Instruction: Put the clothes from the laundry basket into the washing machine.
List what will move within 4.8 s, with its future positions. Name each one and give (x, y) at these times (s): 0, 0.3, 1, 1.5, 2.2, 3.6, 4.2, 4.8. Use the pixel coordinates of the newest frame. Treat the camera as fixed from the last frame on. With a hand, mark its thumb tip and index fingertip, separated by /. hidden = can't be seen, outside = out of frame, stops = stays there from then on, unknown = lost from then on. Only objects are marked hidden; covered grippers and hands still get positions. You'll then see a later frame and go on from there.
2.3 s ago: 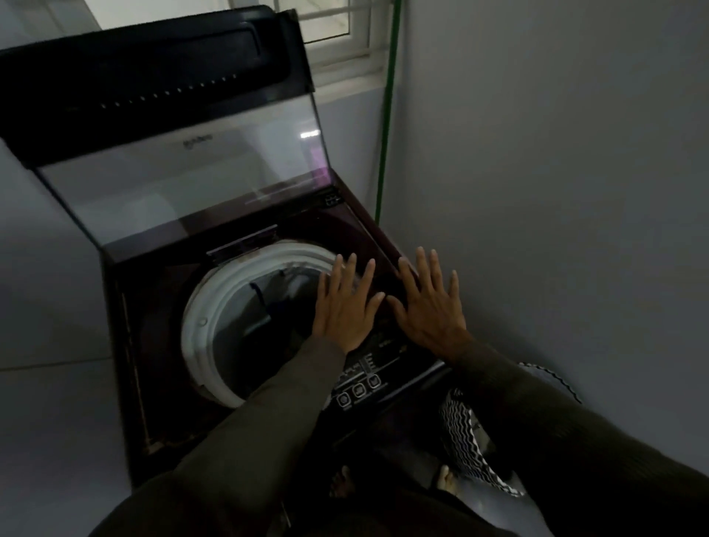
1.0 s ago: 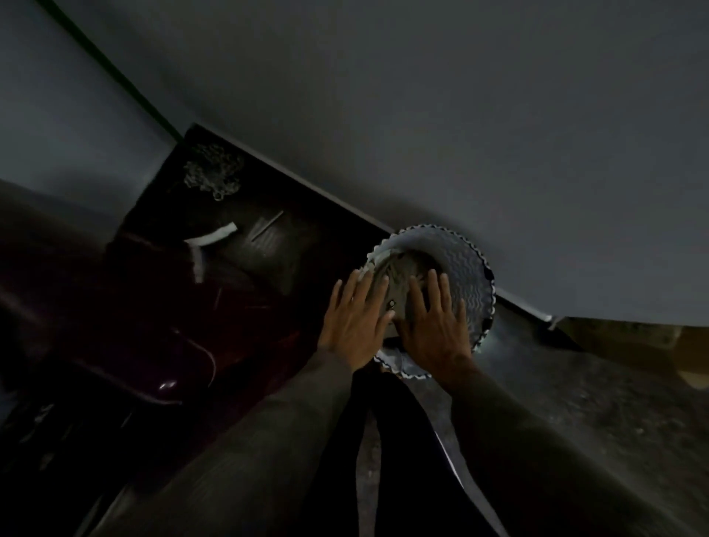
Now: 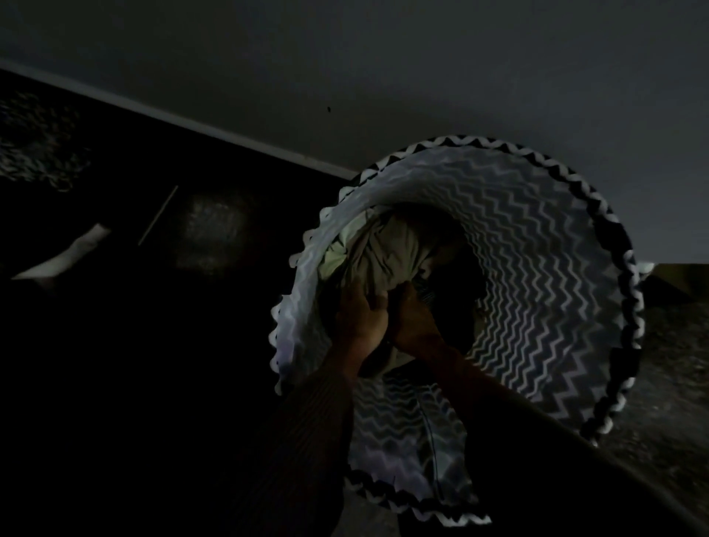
beige garment: (384, 260) (390, 252) (453, 296) hidden hidden hidden hidden hidden
left hand: (385, 286)/(360, 270) (389, 269)/(350, 269) (422, 333)/(433, 285) (405, 400)/(369, 332) unknown
right hand: (374, 318)/(398, 289) (394, 316)/(374, 298) (377, 375)/(428, 265) (479, 419)/(535, 296) unknown

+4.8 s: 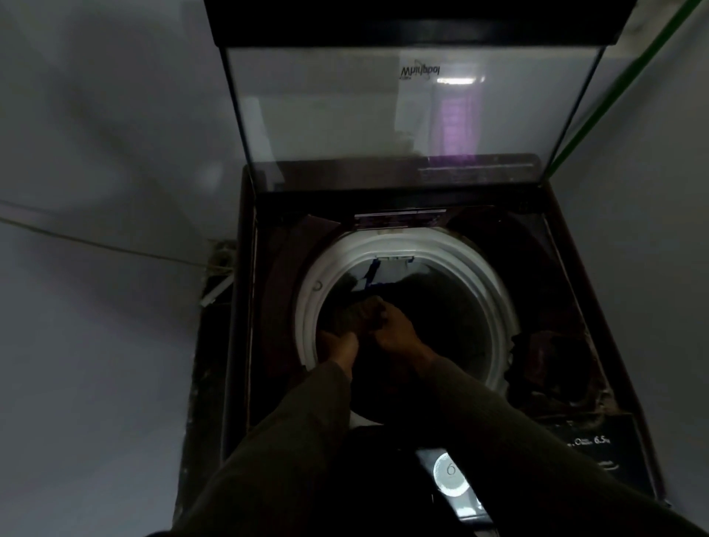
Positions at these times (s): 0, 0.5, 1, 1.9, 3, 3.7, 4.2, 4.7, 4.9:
beige garment: (358, 317) hidden hidden (493, 428) hidden hidden hidden hidden hidden
dark olive green garment: hidden hidden hidden hidden (613, 503) (542, 473) (573, 503) (611, 526) (629, 533)
left hand: (354, 330)/(332, 328) (365, 330)/(345, 304) (423, 325)/(405, 293) outside (601, 519)/(598, 491) (530, 474)/(521, 463) (565, 475)/(538, 469) (584, 497)/(574, 497) (597, 500)/(591, 500)
right hand: (366, 335)/(371, 315) (370, 335)/(379, 310) (430, 331)/(448, 291) outside outside/(605, 535) (539, 487)/(545, 483) (567, 516)/(569, 507) outside outside

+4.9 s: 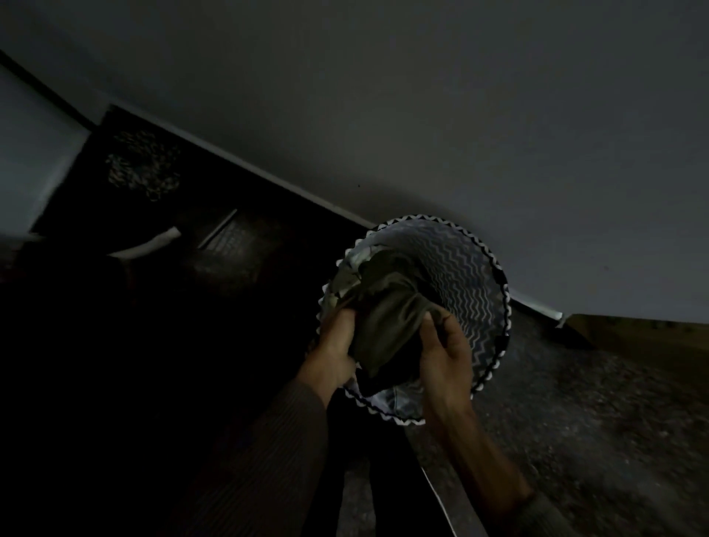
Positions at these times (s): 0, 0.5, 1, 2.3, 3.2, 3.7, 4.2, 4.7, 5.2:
dark olive green garment: (388, 316) (383, 326) (309, 248) hidden outside outside hidden hidden hidden
left hand: (356, 307)/(364, 303) (362, 302)/(361, 291) (99, 348)/(280, 309) unknown
right hand: (424, 308)/(412, 303) (415, 300)/(396, 281) (363, 189)/(331, 180) unknown

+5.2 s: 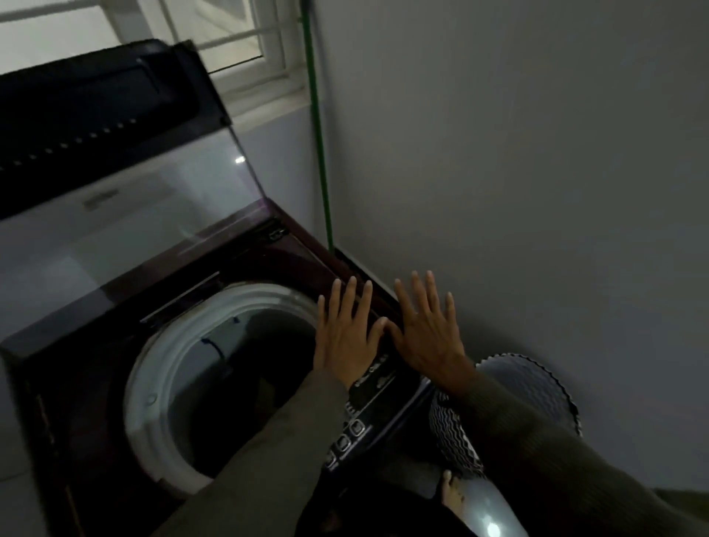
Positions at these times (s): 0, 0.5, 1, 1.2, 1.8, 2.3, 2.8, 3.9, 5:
navy striped garment: hidden hidden (495, 410) (495, 410) (495, 410) (483, 418) (501, 409) (555, 366) (576, 332)
left hand: (383, 317)/(366, 282) (511, 337)/(493, 301) (556, 388)/(542, 359) (542, 395)/(523, 372) (491, 404)/(484, 387) (480, 431)/(471, 414) (496, 427)/(493, 408) (549, 382)/(556, 371) (522, 314)/(543, 326)
right hand: (386, 316)/(402, 279) (508, 349)/(519, 324) (548, 396)/(551, 385) (541, 407)/(547, 397) (488, 433)/(510, 421) (475, 438)/(489, 434) (505, 417)/(501, 412) (546, 377)/(547, 367) (608, 329)/(596, 319)

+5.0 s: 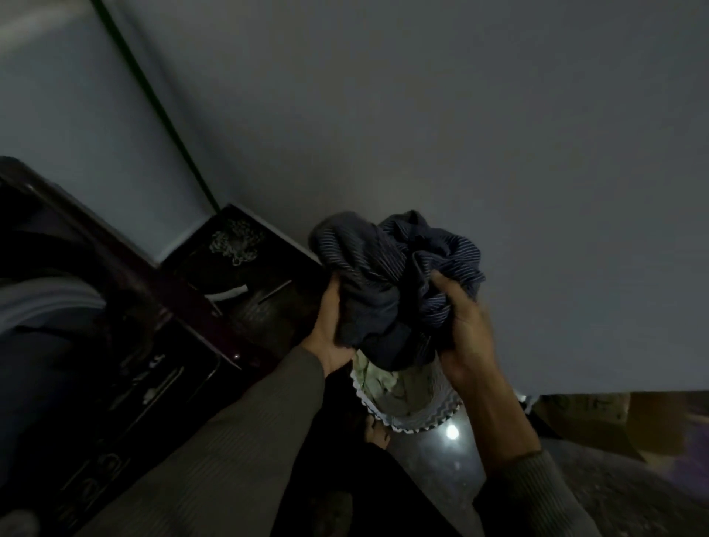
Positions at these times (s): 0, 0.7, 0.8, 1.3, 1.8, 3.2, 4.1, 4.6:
navy striped garment: (397, 286) (126, 284) (76, 289) outside outside outside hidden hidden
left hand: (347, 270)/(379, 279) (176, 305)/(160, 258) (118, 323)/(86, 271) outside outside outside outside (166, 328)/(155, 274)
right hand: (429, 277)/(427, 264) (135, 329)/(191, 267) (87, 344)/(174, 260) outside outside (8, 457)/(31, 408) outside/(7, 320) (187, 324)/(219, 260)

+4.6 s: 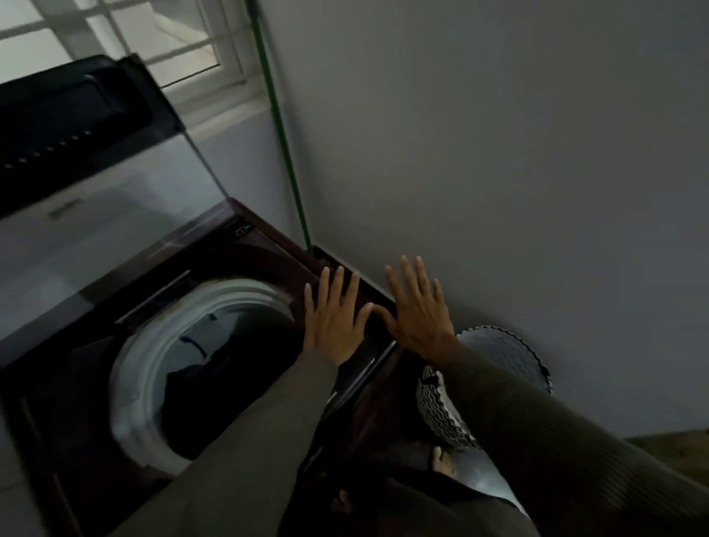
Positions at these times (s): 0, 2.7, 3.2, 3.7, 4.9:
pale green and white sheet: hidden (469, 392) (489, 385) (491, 355) (485, 287)
left hand: (370, 302)/(353, 271) (475, 388)/(463, 364) unknown

